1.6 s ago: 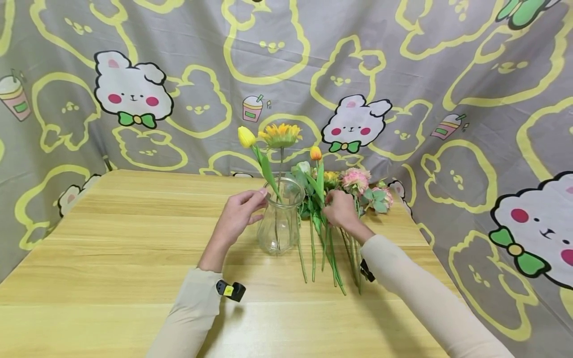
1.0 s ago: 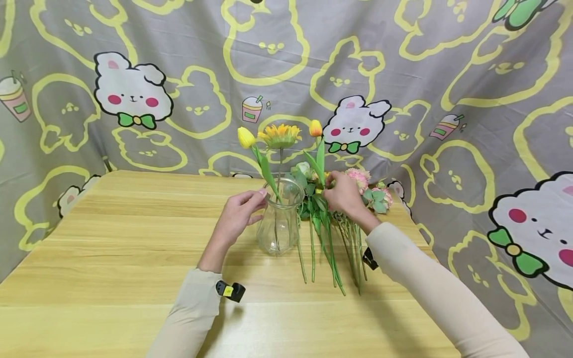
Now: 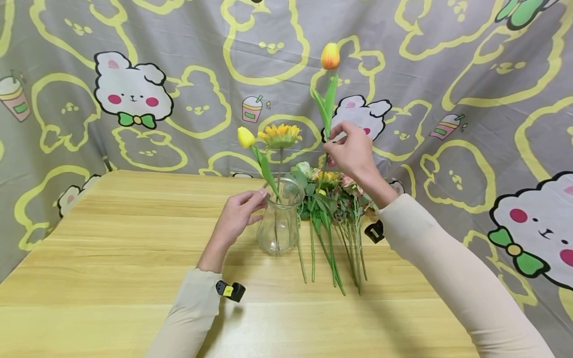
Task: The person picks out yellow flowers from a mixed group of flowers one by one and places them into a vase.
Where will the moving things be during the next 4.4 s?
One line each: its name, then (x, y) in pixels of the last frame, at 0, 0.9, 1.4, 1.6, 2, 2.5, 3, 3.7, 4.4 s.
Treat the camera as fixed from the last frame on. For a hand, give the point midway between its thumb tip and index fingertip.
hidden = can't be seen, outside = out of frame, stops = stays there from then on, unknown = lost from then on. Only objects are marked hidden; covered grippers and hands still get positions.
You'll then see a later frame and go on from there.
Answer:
orange tulip: (328, 114) (314, 125) (305, 142) (303, 146) (298, 155) (295, 161) (293, 166) stops
right hand: (329, 143) (311, 153) (301, 171) (300, 177) (295, 184) (291, 189) (291, 190) (296, 181) (326, 177)

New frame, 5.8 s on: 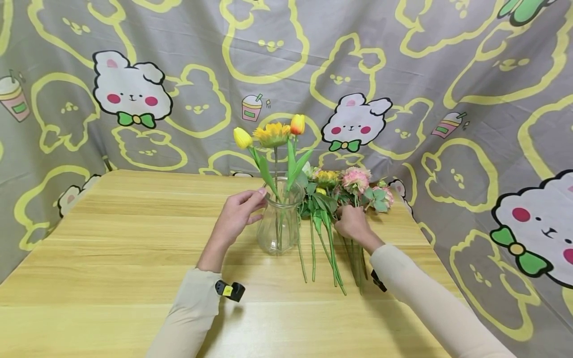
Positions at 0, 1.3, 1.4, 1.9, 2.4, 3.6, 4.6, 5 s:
yellow sunflower with large leaves: (333, 191) (333, 189) (332, 187) (331, 181) (332, 166) (330, 133) (340, 82) (332, 90)
right hand: (340, 221) (339, 218) (338, 217) (337, 206) (334, 191) (334, 162) (331, 111) (321, 118)

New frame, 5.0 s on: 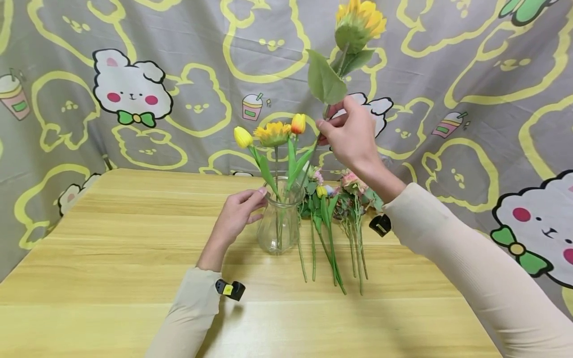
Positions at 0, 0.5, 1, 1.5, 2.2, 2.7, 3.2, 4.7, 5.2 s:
yellow sunflower with large leaves: (333, 89) (316, 112) (301, 139) (294, 151) (291, 157) stops
right hand: (322, 118) (305, 138) (291, 163) (285, 181) (284, 185) (294, 176) (319, 175) (332, 233) (335, 233)

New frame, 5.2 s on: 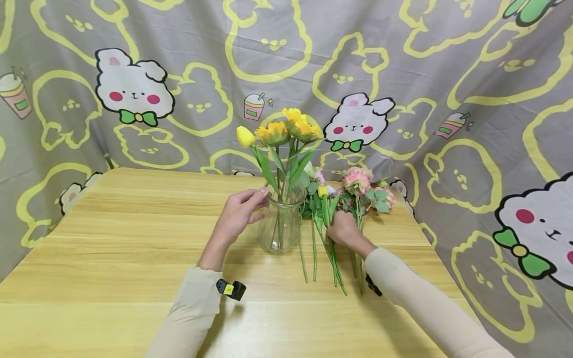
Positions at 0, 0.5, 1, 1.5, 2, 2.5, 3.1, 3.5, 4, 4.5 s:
yellow tulip: (327, 217) (327, 216) (331, 211) (327, 200) (326, 185) (332, 172) (335, 159) (349, 137) (356, 124) (333, 145)
right hand: (336, 234) (340, 232) (343, 229) (336, 218) (328, 202) (332, 190) (334, 177) (344, 153) (346, 139) (323, 164)

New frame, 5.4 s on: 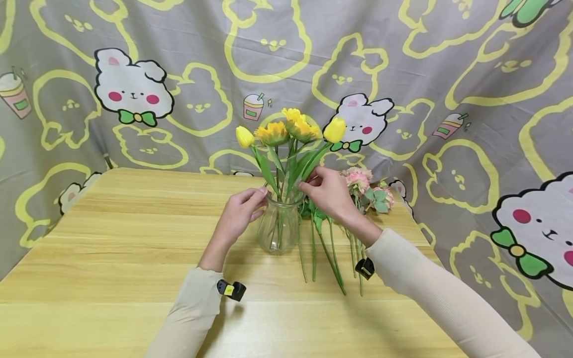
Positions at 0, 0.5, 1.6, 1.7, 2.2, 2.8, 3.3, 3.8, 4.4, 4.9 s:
right hand: (301, 186) (301, 186) (299, 185) (298, 185) (296, 190) (301, 190) (297, 192) (289, 209) (296, 207) (296, 208)

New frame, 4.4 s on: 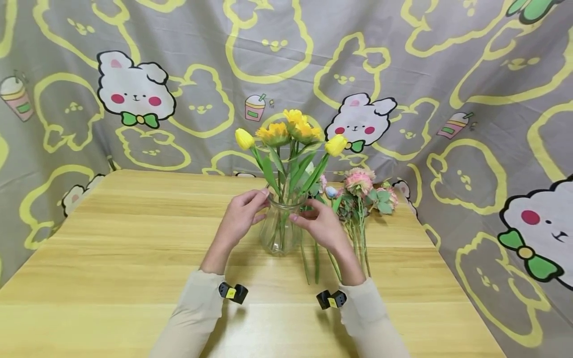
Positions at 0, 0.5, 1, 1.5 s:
left hand: (270, 194) (268, 194) (268, 211) (269, 211)

